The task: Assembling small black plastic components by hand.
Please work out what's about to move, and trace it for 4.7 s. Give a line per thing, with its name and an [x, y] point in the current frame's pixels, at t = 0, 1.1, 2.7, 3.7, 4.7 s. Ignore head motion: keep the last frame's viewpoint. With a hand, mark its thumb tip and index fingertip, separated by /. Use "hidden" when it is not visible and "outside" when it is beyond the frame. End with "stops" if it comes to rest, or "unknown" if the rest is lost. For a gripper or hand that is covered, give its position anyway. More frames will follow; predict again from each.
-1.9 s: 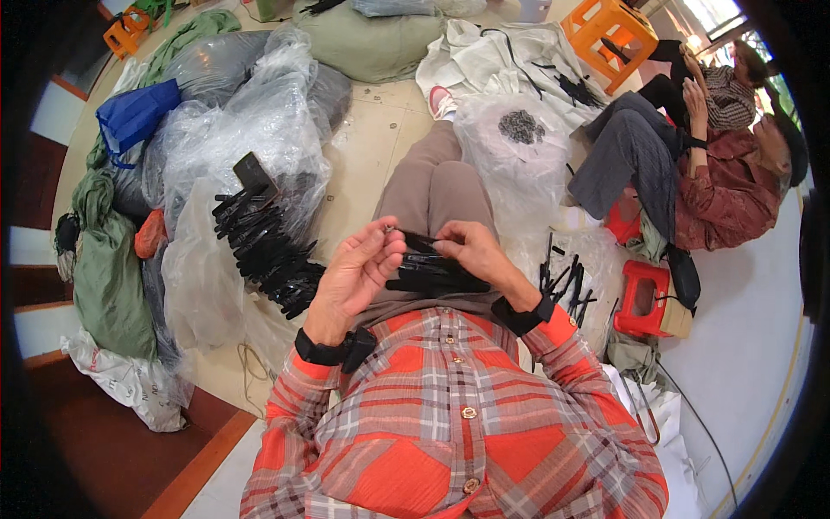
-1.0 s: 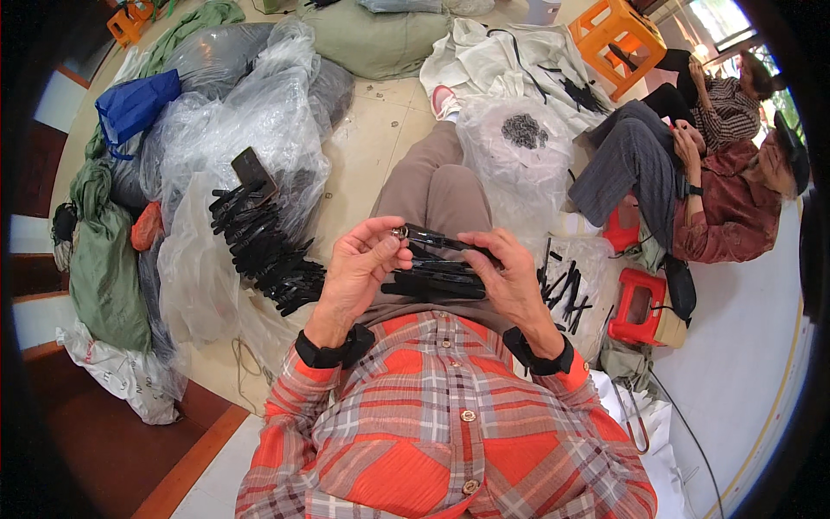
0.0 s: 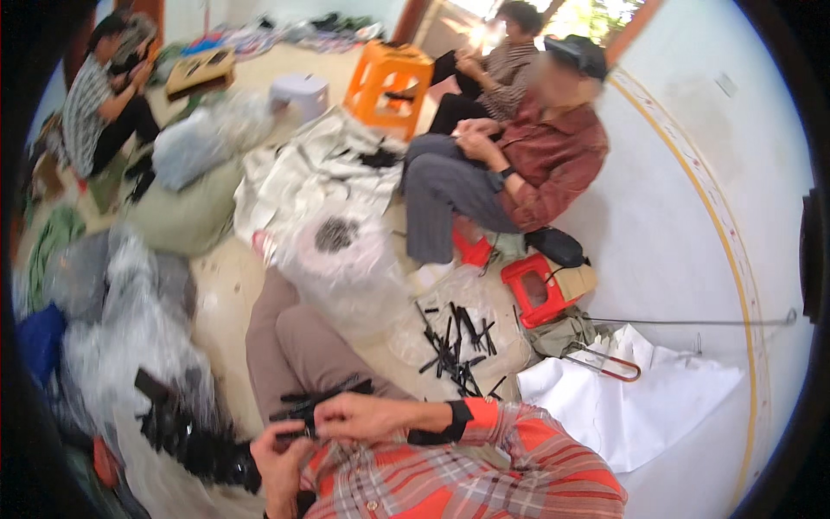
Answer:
short black strap: [301, 432] hidden hidden [409, 196] hidden
left hand: [306, 444]/[300, 429] [325, 437]/[320, 426] [336, 407]/[329, 387] [320, 434]/[321, 428] [322, 394]/[319, 380]
right hand: [319, 432]/[326, 434] [336, 431]/[339, 441] [336, 413]/[343, 428] [304, 419]/[308, 432] [336, 392]/[332, 393]

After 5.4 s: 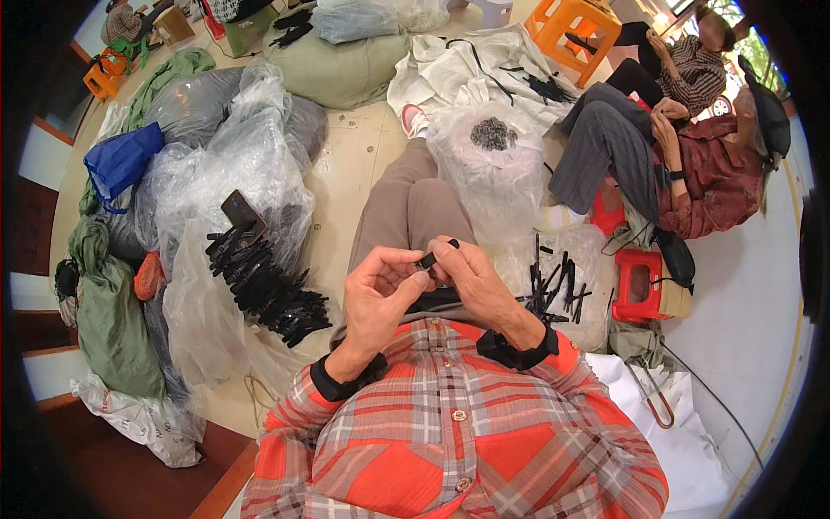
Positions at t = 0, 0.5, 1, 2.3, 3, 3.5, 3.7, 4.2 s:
short black strap: [433, 256] [433, 260] [433, 267] hidden hidden [429, 264] [426, 278] hidden
left hand: [423, 274]/[419, 257] [410, 270]/[415, 263] [416, 275]/[418, 269] [431, 248]/[437, 252] [445, 252]/[448, 252] [426, 268]/[434, 265] [412, 271]/[417, 265] [415, 295]/[423, 290]
right hand: [440, 245]/[442, 272] [438, 250]/[437, 277] [437, 258]/[437, 282] [444, 242]/[447, 253] [473, 238]/[460, 257] [428, 306]/[439, 298] [436, 297]/[445, 297] [419, 316]/[427, 309]

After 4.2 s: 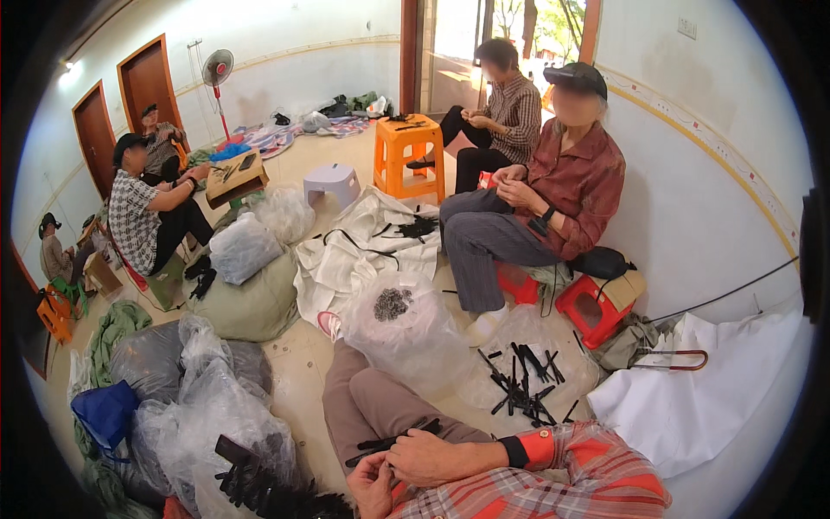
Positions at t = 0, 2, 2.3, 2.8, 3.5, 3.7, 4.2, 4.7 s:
short black strap: hidden [375, 447] [366, 437] [382, 451] [386, 455] [387, 455] [382, 449] [391, 421]
left hand: [385, 459]/[389, 453] [390, 454]/[389, 448] [384, 437]/[384, 430] [391, 452]/[385, 439] [404, 459]/[397, 447] [401, 460]/[394, 448] [391, 454]/[384, 441] [401, 421]/[401, 415]
right hand: [396, 471]/[400, 464] [391, 451]/[384, 444] [383, 426]/[377, 432] [389, 441]/[390, 436] [395, 448]/[397, 451] [394, 447]/[395, 451] [391, 444]/[394, 442] [410, 421]/[406, 426]

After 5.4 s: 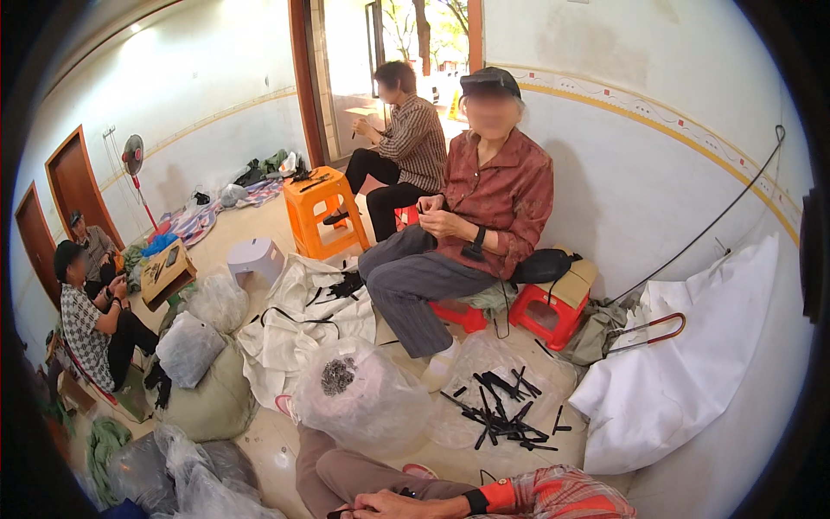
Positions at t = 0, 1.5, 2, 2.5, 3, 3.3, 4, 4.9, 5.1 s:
small metal ring buckle: hidden hidden hidden hidden hidden hidden hidden [390, 424] [378, 447]
left hand: [346, 513]/[349, 510] [332, 518]/[336, 518] outside outside outside outside [319, 492]/[317, 487] [393, 508]/[386, 489] [386, 498]/[376, 482]
right hand: [359, 513]/[358, 507] outside outside [389, 483]/[393, 483] [407, 398]/[423, 409] [392, 366]/[386, 363] [359, 373]/[360, 369] [390, 428]/[385, 421] [380, 452]/[372, 442]

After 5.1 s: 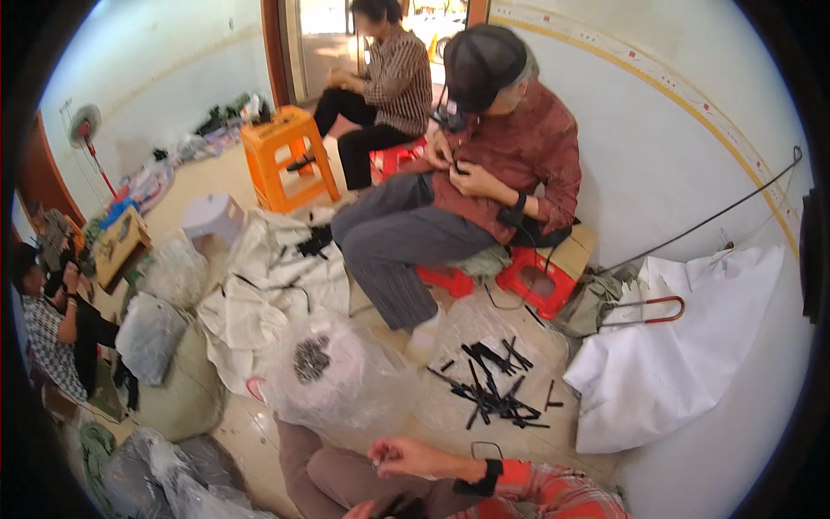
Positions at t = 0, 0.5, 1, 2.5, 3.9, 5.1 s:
small metal ring buckle: [379, 461] hidden hidden outside outside hidden
left hand: [397, 518]/[383, 503] outside outside outside outside [573, 467]/[553, 454]
right hand: [383, 467]/[372, 456] outside [357, 476]/[351, 474] outside outside outside

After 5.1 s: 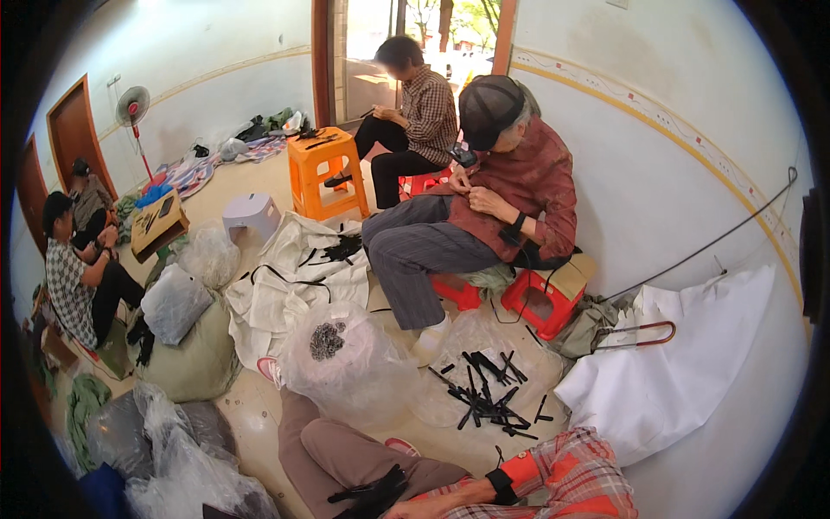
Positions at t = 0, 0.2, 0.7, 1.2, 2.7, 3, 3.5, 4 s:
short black strap: hidden hidden hidden [340, 470] [337, 466] [346, 476] [338, 450] [360, 414]
left hand: [518, 371]/[503, 362] [437, 473]/[429, 465] outside/[339, 512] [351, 471]/[352, 461] [342, 467]/[343, 468] [355, 479]/[352, 470] [351, 457]/[351, 454] [360, 425]/[359, 421]
right hand: [404, 508]/[398, 508] [386, 511]/[383, 512] [393, 510]/[391, 514] [362, 466]/[365, 472] [354, 468]/[354, 473] [364, 478]/[371, 480] [343, 453]/[337, 445] [353, 418]/[355, 417]

